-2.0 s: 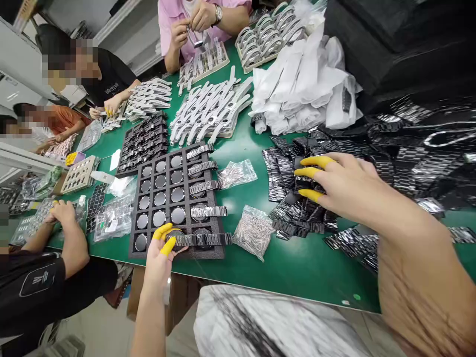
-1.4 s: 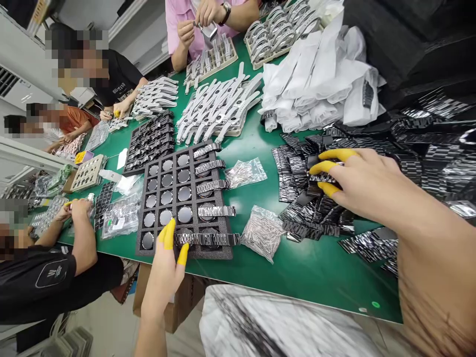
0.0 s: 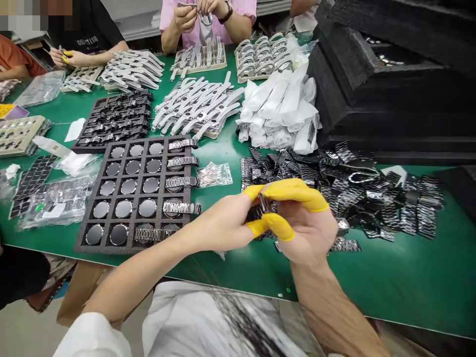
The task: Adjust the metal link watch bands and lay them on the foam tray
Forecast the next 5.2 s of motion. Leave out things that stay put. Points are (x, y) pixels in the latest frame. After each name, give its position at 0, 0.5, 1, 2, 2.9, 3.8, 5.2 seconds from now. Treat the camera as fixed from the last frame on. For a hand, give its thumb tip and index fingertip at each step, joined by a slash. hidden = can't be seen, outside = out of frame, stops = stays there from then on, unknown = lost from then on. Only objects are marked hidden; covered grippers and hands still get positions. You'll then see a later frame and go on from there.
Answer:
black metal link band: (260, 206) (226, 167) (224, 172) (239, 185) (244, 182) (254, 192) (246, 185)
round black watch case: (147, 208) (147, 208) (147, 208) (147, 208) (147, 208) (147, 208) (243, 178)
left hand: (266, 223)/(277, 201) (230, 140)/(252, 160) (228, 154)/(234, 180) (243, 177)/(250, 178) (245, 176)/(253, 178) (234, 175)/(237, 168) (234, 183)/(253, 172)
right hand: (269, 209)/(273, 195) (226, 224)/(223, 229) (230, 217)/(228, 224) (266, 184)/(264, 184) (256, 180)/(252, 189) (285, 182)/(276, 187) (246, 182)/(241, 194)

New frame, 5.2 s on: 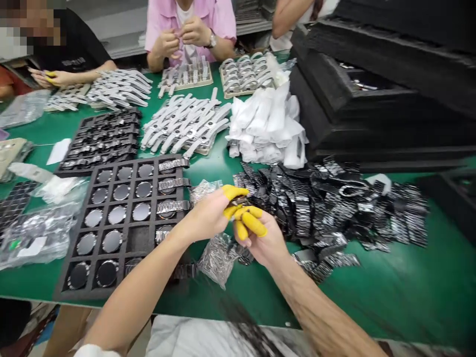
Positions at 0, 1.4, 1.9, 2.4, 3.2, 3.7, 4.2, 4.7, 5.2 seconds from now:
black metal link band: (242, 213) (247, 219) (248, 220) (212, 214) (208, 189) (240, 200) (245, 209) (236, 213) (240, 213)
round black watch case: (238, 202) (234, 203) (236, 206) (195, 183) (203, 187) (231, 206) (229, 213) (211, 191) (230, 206)
left hand: (230, 209)/(248, 197) (231, 214)/(254, 199) (242, 216)/(255, 204) (219, 185)/(206, 177) (222, 192)/(218, 181) (221, 209)/(234, 193) (231, 221)/(243, 203) (231, 199)/(231, 194) (217, 209)/(247, 198)
right hand: (243, 213)/(238, 222) (248, 208)/(243, 219) (248, 209)/(243, 221) (222, 222)/(220, 219) (223, 222)/(223, 228) (247, 201)/(249, 199) (254, 199)/(252, 207) (265, 201)/(255, 207) (236, 217)/(235, 226)

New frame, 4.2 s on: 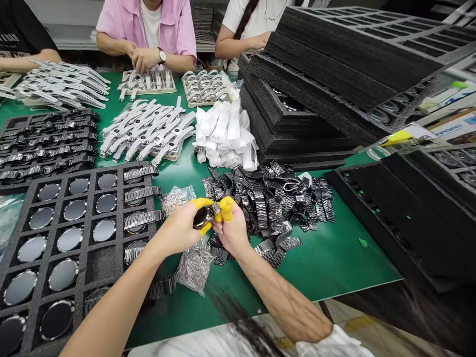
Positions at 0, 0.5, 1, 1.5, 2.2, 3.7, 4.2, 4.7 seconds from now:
black metal link band: (216, 212) (208, 217) (212, 217) (211, 215) (211, 219) (140, 211) (132, 254) (130, 254)
round black watch case: (202, 217) (183, 198) (204, 210) (203, 210) (205, 213) (111, 210) (104, 260) (102, 265)
black metal link band: hidden hidden hidden hidden hidden (242, 194) (247, 195) (275, 194)
left hand: (204, 225)/(214, 206) (203, 205)/(203, 199) (190, 216)/(217, 202) (192, 214)/(215, 200) (212, 216)/(222, 207) (137, 203)/(120, 180) (103, 253)/(94, 235) (93, 275)/(100, 257)
right hand: (223, 202)/(222, 209) (232, 203)/(224, 209) (209, 222)/(208, 230) (213, 216)/(211, 225) (215, 214)/(214, 223) (237, 197)/(240, 188) (244, 199)/(244, 193) (279, 194)/(278, 205)

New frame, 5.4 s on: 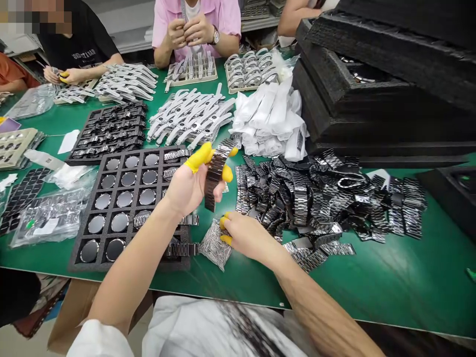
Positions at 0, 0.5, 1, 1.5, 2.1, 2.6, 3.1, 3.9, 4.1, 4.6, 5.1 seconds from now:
black metal link band: (216, 171) (205, 173) (209, 172) (212, 183) (231, 197) (233, 203) (259, 213) (240, 226) (237, 223) (233, 206) (233, 204)
round black watch case: (147, 197) (147, 197) (147, 197) (147, 197) (147, 197) (147, 197) (150, 189) (155, 172) (197, 161) (227, 193) (226, 194)
left hand: (216, 144)/(237, 153) (193, 150)/(214, 147) (207, 154)/(218, 163) (216, 164)/(210, 164) (243, 188)/(239, 193) (246, 200)/(245, 209) (169, 183)/(169, 187) (162, 176)/(155, 169) (207, 165)/(196, 160) (213, 197)/(239, 187) (213, 199)/(239, 190)
right hand: (225, 235)/(225, 233) (228, 224)/(230, 229) (241, 194)/(242, 196) (248, 190)/(249, 188) (248, 199)/(246, 198) (245, 201)/(237, 184) (294, 183)/(284, 188) (234, 208)/(232, 217) (231, 203)/(227, 210) (227, 203)/(223, 214) (229, 200)/(227, 212)

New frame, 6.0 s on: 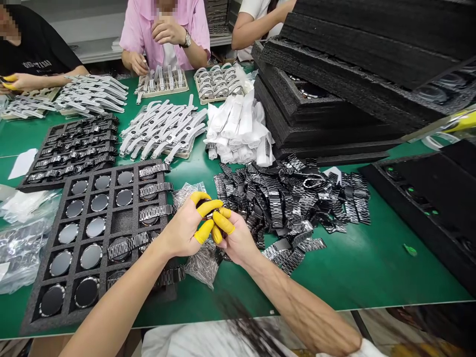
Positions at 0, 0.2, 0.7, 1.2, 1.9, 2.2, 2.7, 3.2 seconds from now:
black metal link band: (217, 224) (217, 225) (220, 213) (181, 207) (218, 214) (216, 213) (215, 221) (210, 218)
round black watch case: (207, 210) (196, 206) (205, 216) (170, 198) (204, 215) (202, 215) (201, 223) (201, 211)
left hand: (212, 222)/(222, 206) (203, 203)/(200, 200) (217, 221)/(212, 210) (192, 193)/(184, 202) (214, 222)/(216, 207) (213, 222)/(215, 205) (215, 230)/(222, 218) (195, 217)/(217, 204)
right hand: (214, 212)/(215, 223) (215, 218)/(204, 216) (221, 209)/(218, 202) (210, 232)/(208, 236) (227, 211)/(228, 210) (221, 213)/(217, 213) (218, 223)/(215, 203) (214, 218)/(212, 227)

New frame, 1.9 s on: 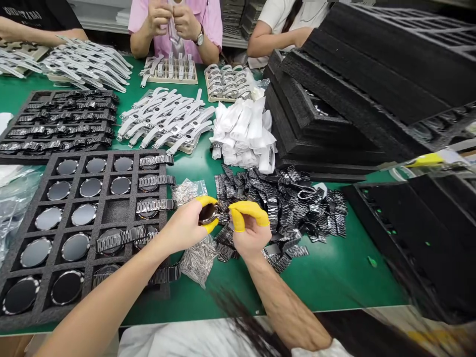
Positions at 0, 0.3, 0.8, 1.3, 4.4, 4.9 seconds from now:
black metal link band: (222, 213) (221, 212) (220, 220) (214, 217) (220, 220) (150, 208)
round black watch case: (207, 213) (206, 213) (206, 221) (207, 209) (211, 225) (120, 211)
left hand: (216, 221)/(219, 206) (216, 221)/(219, 204) (219, 230)/(226, 217) (197, 214)/(222, 203) (219, 236)/(208, 252) (136, 210)/(141, 202)
right hand: (231, 212)/(233, 210) (226, 212)/(226, 213) (226, 223)/(221, 202) (223, 217)/(215, 226) unknown

